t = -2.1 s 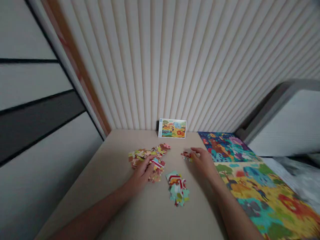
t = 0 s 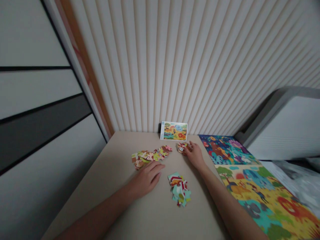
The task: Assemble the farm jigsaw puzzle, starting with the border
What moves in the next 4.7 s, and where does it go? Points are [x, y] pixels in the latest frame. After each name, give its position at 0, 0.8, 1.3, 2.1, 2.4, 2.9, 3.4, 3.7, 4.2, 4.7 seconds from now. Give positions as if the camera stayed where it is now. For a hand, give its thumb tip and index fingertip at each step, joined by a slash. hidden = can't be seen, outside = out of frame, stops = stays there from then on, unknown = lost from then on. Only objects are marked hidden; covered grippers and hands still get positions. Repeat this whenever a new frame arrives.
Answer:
brown and pink edge puzzle piece: hidden [174, 158] [170, 183] [170, 183] [171, 187] [176, 191] [170, 191] stops
red and orange puzzle piece: [167, 149] [167, 149] [167, 149] [172, 158] [177, 149] [183, 148] [183, 148] [183, 148] hidden hidden
lime green patterned puzzle piece: hidden hidden hidden [162, 150] [162, 150] [162, 150] [165, 156] [167, 159] [177, 147] [179, 147]
red barn door puzzle piece: hidden hidden hidden hidden hidden hidden hidden hidden [164, 154] [168, 160]
left hand: [159, 174]/[166, 167] [148, 161]/[156, 156] [149, 162]/[155, 158] [168, 191]/[171, 181] [171, 197]/[174, 183] [178, 209]/[182, 190] [164, 179]/[170, 173] [159, 171]/[163, 161] [160, 174]/[165, 170] [159, 170]/[164, 165]
right hand: [186, 147]/[189, 141] [182, 159]/[177, 158] [176, 162]/[172, 164] [172, 163]/[170, 154] [178, 153]/[179, 146] [169, 162]/[164, 152] [169, 164]/[168, 157] [171, 166]/[169, 154] [179, 153]/[180, 145] [169, 167]/[169, 163]

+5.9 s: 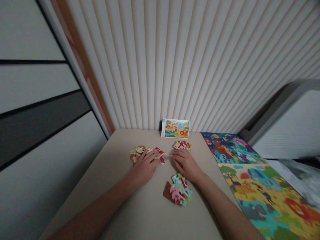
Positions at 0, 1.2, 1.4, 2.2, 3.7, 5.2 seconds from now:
red and blue striped puzzle piece: [162, 157] [164, 162] [169, 160] [162, 193] [162, 193] hidden
green puzzle piece with cream patch: hidden hidden hidden [160, 162] [167, 161] [171, 162]
left hand: [154, 165]/[161, 162] [156, 166]/[164, 166] [157, 168]/[166, 164] [156, 166]/[160, 160] [154, 161]/[159, 153] [158, 172]/[162, 159]
right hand: [175, 162]/[170, 159] [170, 168]/[167, 165] [173, 161]/[171, 162] [172, 166]/[170, 169] [174, 162]/[175, 164] [175, 161]/[177, 164]

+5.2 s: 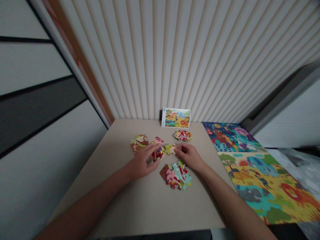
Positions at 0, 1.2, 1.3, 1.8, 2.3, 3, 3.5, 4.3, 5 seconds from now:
brown and pink edge puzzle piece: [167, 175] [167, 175] [167, 175] [167, 175] [165, 177] [159, 173] stops
red barn door puzzle piece: [183, 135] [183, 135] [183, 135] [184, 137] [188, 138] [175, 166] [184, 163] [187, 154] [189, 177]
green puzzle piece with cream patch: [170, 149] [178, 175] [178, 175] [178, 175] [178, 175] [178, 175] [178, 175] [176, 168] [162, 148]
dark red and blue puzzle piece: [158, 154] [161, 180] [161, 180] [162, 180] [157, 177] [150, 171] stops
pale blue and red puzzle piece: hidden hidden hidden hidden hidden hidden hidden [184, 172] [178, 152]
left hand: [158, 160]/[162, 147] [167, 188]/[176, 172] [167, 188]/[176, 173] [166, 189]/[175, 174] [163, 187]/[172, 165] [154, 180]/[164, 160] [154, 181]/[164, 162] [174, 171]/[170, 165] [158, 148]/[157, 156]
right hand: [176, 150]/[177, 152] [180, 142]/[179, 141] [181, 141]/[180, 139] [183, 141]/[185, 135] [194, 136]/[193, 140] [177, 177]/[175, 166] [186, 173]/[183, 168] [190, 158]/[184, 155] [182, 152]/[182, 158]

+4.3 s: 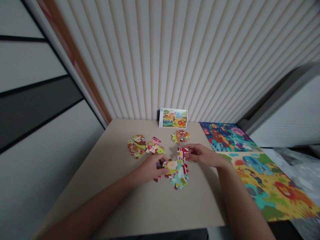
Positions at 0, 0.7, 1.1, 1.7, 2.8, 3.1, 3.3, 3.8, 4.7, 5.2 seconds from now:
red barn door puzzle piece: [183, 154] [184, 178] stops
green puzzle piece with cream patch: [171, 167] [158, 147] [156, 151] [157, 157] [169, 182] stops
pale blue and red puzzle piece: [180, 171] [175, 152] [181, 142] [178, 165] [178, 171] [178, 171] [178, 171] [178, 171] hidden hidden
green and orange puzzle piece: hidden hidden hidden [177, 137] [176, 136] [190, 128] [191, 128] [180, 134] stops
green and pale pink puzzle piece: [159, 149] [159, 149] [159, 149] [159, 149] [159, 149] [159, 149] [159, 149] [159, 149] [171, 141] [171, 141]
left hand: [171, 171]/[167, 165] [155, 148]/[153, 156] [153, 150]/[149, 158] [153, 152]/[146, 161] [165, 175]/[169, 174] [155, 159]/[161, 154] [153, 154]/[155, 143] [154, 155]/[154, 142] [156, 154]/[157, 143] [157, 154]/[157, 142]
right hand: [186, 157]/[181, 155] [178, 152]/[178, 158] [184, 143]/[183, 139] [183, 163]/[180, 160] [177, 143]/[180, 133] [188, 134]/[194, 127] [189, 132]/[196, 126] [173, 145]/[171, 140] [178, 142]/[178, 145] [179, 143]/[179, 146]

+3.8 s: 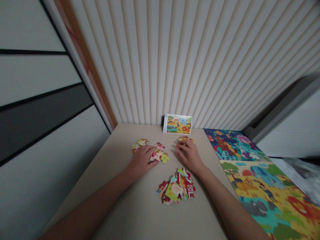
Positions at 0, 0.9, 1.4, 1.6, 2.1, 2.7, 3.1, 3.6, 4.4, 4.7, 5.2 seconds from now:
green and pale pink puzzle piece: [163, 157] [176, 148] [176, 148] [175, 149] [170, 161] [176, 151] [182, 145] hidden hidden hidden hidden
pink, white and yellow puzzle piece: [156, 156] [161, 156] [162, 154] [163, 155] [165, 160] [176, 149] [182, 145] stops
pink pig puzzle piece: [160, 147] [160, 147] [160, 147] [160, 147] [160, 147] [160, 147] [160, 147] [162, 159] [164, 161] [166, 165] [167, 159]
left hand: [158, 161]/[158, 148] [160, 161]/[161, 149] [162, 161]/[161, 148] [162, 162]/[162, 149] [163, 167]/[163, 155] [153, 154]/[155, 143] [156, 158]/[159, 150] [159, 165]/[162, 159] [159, 164]/[166, 160] [162, 164]/[166, 159] [160, 160]/[163, 155]
right hand: [178, 151]/[176, 147] [183, 149]/[183, 152] [184, 150]/[183, 153] [183, 151]/[182, 154] [175, 163]/[175, 166] [182, 150]/[181, 154] [190, 144]/[190, 140] [183, 151]/[179, 149] [178, 158]/[174, 155] [172, 165]/[169, 163] [175, 159]/[173, 166]

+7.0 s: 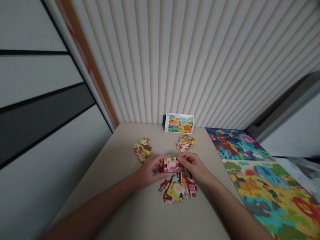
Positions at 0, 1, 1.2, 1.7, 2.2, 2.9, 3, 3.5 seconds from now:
pink pig puzzle piece: [171, 165] [171, 163] [171, 162] [171, 164] [171, 166] [172, 177] stops
brown and green puzzle piece: hidden hidden hidden [145, 149] [145, 149] [145, 149] [146, 150] [153, 151]
left hand: [167, 176]/[168, 159] [165, 171]/[168, 155] [166, 171]/[168, 154] [166, 174]/[169, 157] [167, 176]/[169, 159] [147, 151]/[141, 149] [148, 152]/[141, 151] [153, 154]/[149, 152]
right hand: [178, 158]/[175, 161] [178, 159]/[177, 165] [178, 158]/[177, 165] [178, 160]/[178, 166] [178, 161]/[178, 167] [180, 164]/[181, 171] [180, 161]/[181, 168] [177, 162]/[177, 168]

